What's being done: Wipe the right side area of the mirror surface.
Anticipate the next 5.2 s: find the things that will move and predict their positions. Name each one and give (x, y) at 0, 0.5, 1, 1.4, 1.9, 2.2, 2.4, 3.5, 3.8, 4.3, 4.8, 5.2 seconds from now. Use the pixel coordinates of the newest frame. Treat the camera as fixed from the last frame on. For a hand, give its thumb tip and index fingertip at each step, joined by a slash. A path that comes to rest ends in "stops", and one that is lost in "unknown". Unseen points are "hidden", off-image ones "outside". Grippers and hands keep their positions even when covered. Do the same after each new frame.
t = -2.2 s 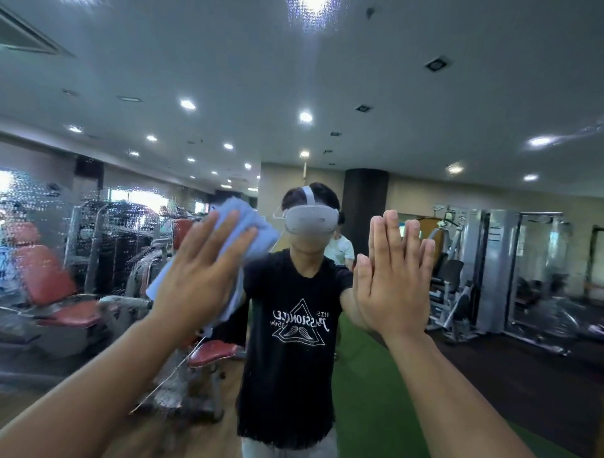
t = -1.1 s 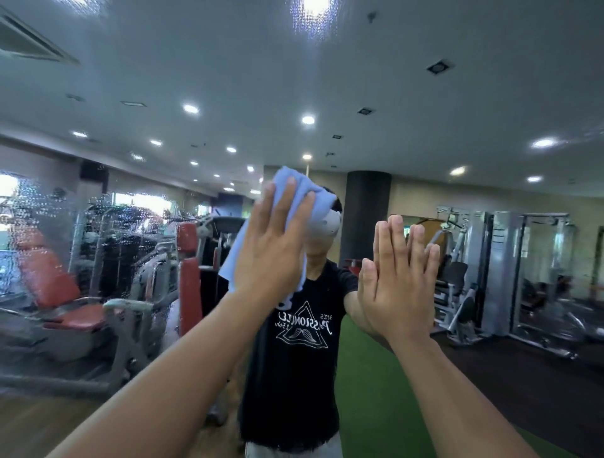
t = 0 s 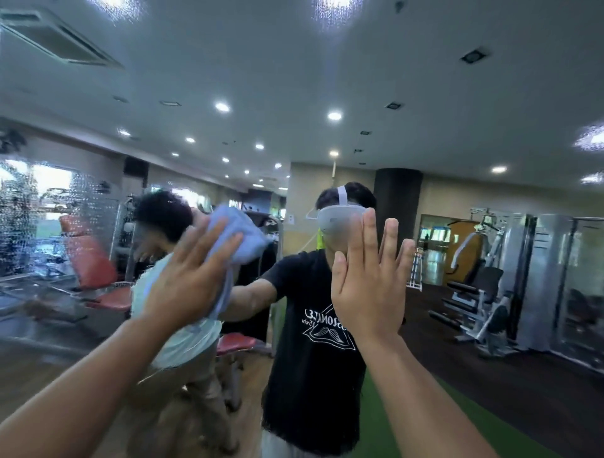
light blue cloth: (219, 255) (269, 254) (200, 214) (163, 262) (163, 212) (116, 242) (119, 193) (145, 249) (112, 196) (130, 247) (164, 209) (111, 215)
left hand: (229, 262)/(234, 228) (275, 259)/(292, 225) (210, 210)/(207, 170) (174, 268)/(185, 240) (176, 209)/(192, 176) (136, 252)/(138, 213) (135, 189)/(129, 148) (146, 254)/(173, 231) (125, 195)/(124, 155) (141, 252)/(156, 222) (177, 211)/(186, 174) (120, 220)/(121, 176)
right hand: (346, 253)/(367, 216) (345, 252)/(365, 215) (344, 252)/(367, 214) (254, 232)/(272, 196) (230, 225)/(247, 191) (232, 229)/(247, 193) stops

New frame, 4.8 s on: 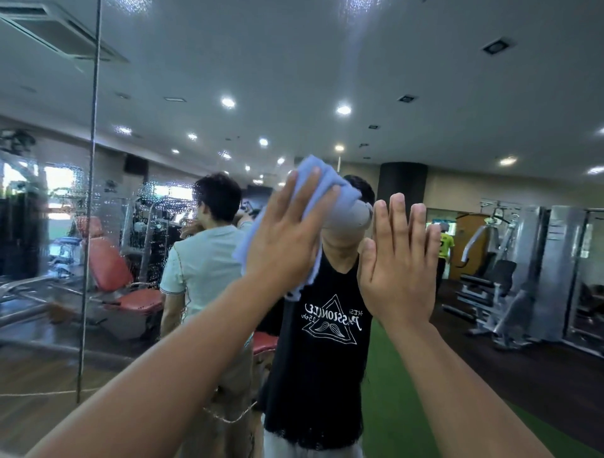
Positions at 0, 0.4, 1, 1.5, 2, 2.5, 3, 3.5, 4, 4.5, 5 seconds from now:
light blue cloth: (298, 219) (239, 227) (273, 260) (298, 215) (272, 186) (244, 248) (245, 270) (219, 217) (147, 191) (158, 253) (166, 198)
left hand: (310, 220)/(326, 181) (244, 231)/(253, 184) (273, 269)/(299, 235) (310, 218)/(327, 178) (286, 183)/(292, 136) (247, 266)/(263, 215) (251, 281)/(278, 255) (235, 220)/(247, 174) (158, 180)/(152, 140) (171, 267)/(178, 223) (183, 197)/(185, 154)
right hand: (375, 241)/(392, 201) (376, 240)/(393, 201) (376, 241)/(393, 201) (375, 241)/(392, 201) (375, 241)/(392, 202) (376, 241)/(391, 203) (368, 239)/(390, 200) (307, 224)/(322, 187) (268, 234)/(281, 194) stops

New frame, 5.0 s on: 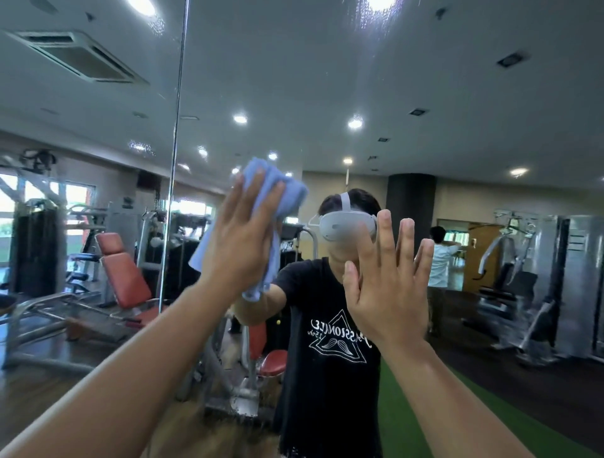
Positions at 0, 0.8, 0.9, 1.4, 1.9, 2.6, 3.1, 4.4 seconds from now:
light blue cloth: (252, 223) (259, 261) (238, 270) (234, 250) (224, 199) (199, 223) (215, 282) (198, 307)
left hand: (267, 221)/(274, 178) (274, 264)/(284, 223) (251, 284)/(263, 241) (250, 246)/(254, 202) (233, 192)/(235, 146) (209, 213)/(203, 176) (217, 295)/(224, 266) (202, 292)/(199, 259)
right hand: (357, 262)/(373, 220) (357, 261)/(371, 219) (357, 261)/(371, 219) (356, 262)/(371, 219) (356, 262)/(372, 219) (356, 262)/(372, 220) (356, 262)/(372, 219) (312, 335)/(309, 294)

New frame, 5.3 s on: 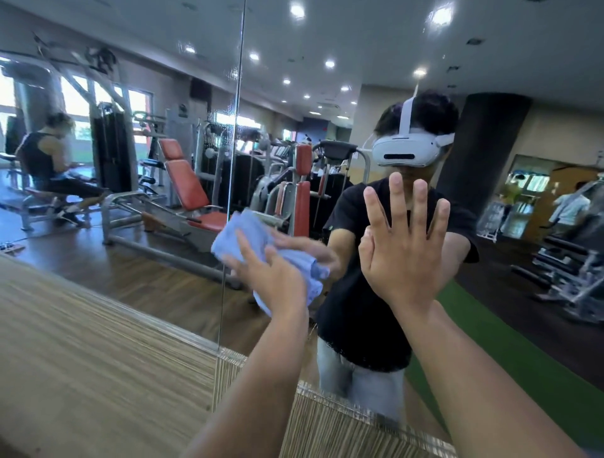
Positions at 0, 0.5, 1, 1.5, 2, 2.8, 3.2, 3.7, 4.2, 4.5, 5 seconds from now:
light blue cloth: (268, 257) (252, 312) (270, 284) (243, 336) (256, 294) (248, 340) (255, 320) (293, 249) (318, 205) (305, 314) (302, 292)
left hand: (264, 248)/(237, 227) (243, 307)/(219, 294) (269, 272)/(238, 257) (233, 328)/(208, 316) (250, 294)/(223, 279) (239, 340)/(214, 328) (244, 319)/(217, 301) (296, 268)/(312, 238) (316, 225)/(343, 204) (305, 327)/(334, 331) (304, 299)/(334, 304)
right hand: (379, 225)/(381, 185) (374, 230)/(378, 188) (365, 273)/(360, 237) (365, 273)/(361, 237) (365, 273)/(361, 238) (364, 274)/(361, 238) (363, 274)/(361, 239) (366, 277)/(362, 237) (395, 266)/(398, 226) stops

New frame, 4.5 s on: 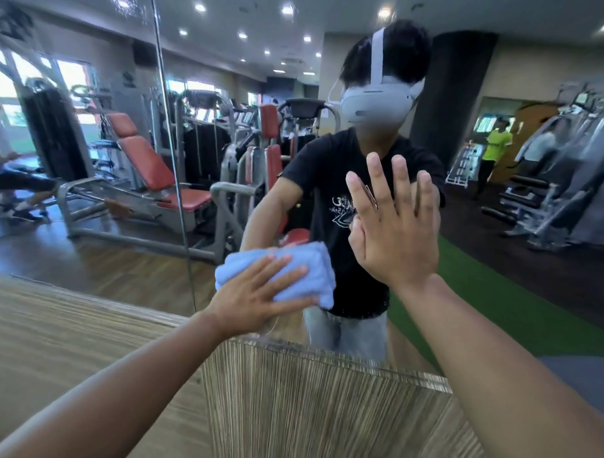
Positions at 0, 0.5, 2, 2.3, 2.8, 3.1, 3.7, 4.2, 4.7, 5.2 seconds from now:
light blue cloth: (279, 276) (272, 253) (251, 322) (257, 281) (268, 241) (265, 208) (272, 252) (280, 220) (293, 213) (447, 207)
left hand: (281, 289)/(311, 288) (275, 261)/(306, 261) (254, 337)/(276, 342) (243, 295)/(282, 288) (279, 261)/(276, 229) (274, 222)/(274, 181) (284, 260)/(285, 226) (296, 231)/(290, 199) (306, 213)/(300, 176) (460, 219)/(489, 176)
right hand: (366, 212)/(362, 168) (367, 211)/(363, 167) (367, 212)/(363, 170) (367, 212)/(364, 170) (366, 213)/(363, 170) (365, 213)/(363, 170) (365, 213)/(362, 171) (365, 213)/(363, 171) (406, 216)/(406, 168) (544, 228)/(575, 178)

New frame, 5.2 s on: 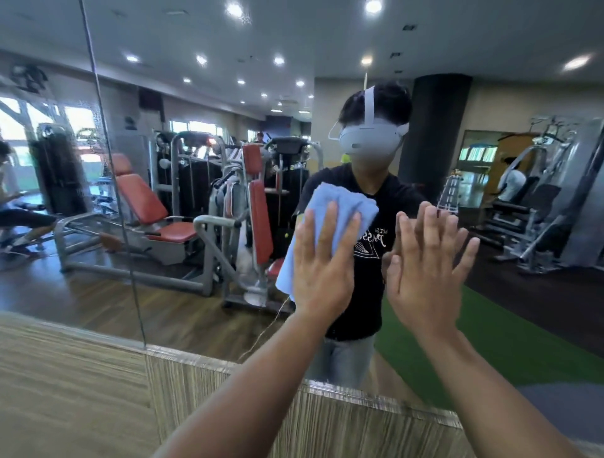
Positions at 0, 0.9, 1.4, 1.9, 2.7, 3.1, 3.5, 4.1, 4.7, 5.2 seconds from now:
light blue cloth: (327, 236) (316, 296) (323, 206) (305, 287) (303, 281) (311, 282) (295, 361) (298, 358) (237, 298) (278, 356)
left hand: (343, 246)/(349, 212) (322, 309)/(350, 308) (321, 215)/(358, 200) (312, 301)/(343, 297) (306, 288)/(338, 288) (319, 296)/(345, 287) (305, 380)/(322, 383) (305, 375)/(330, 375) (240, 299)/(221, 272) (262, 348)/(235, 345)
right hand: (402, 252)/(412, 212) (402, 251)/(412, 216) (402, 253)/(415, 216) (403, 252)/(414, 217) (402, 265)/(414, 227) (374, 318)/(373, 285) stops

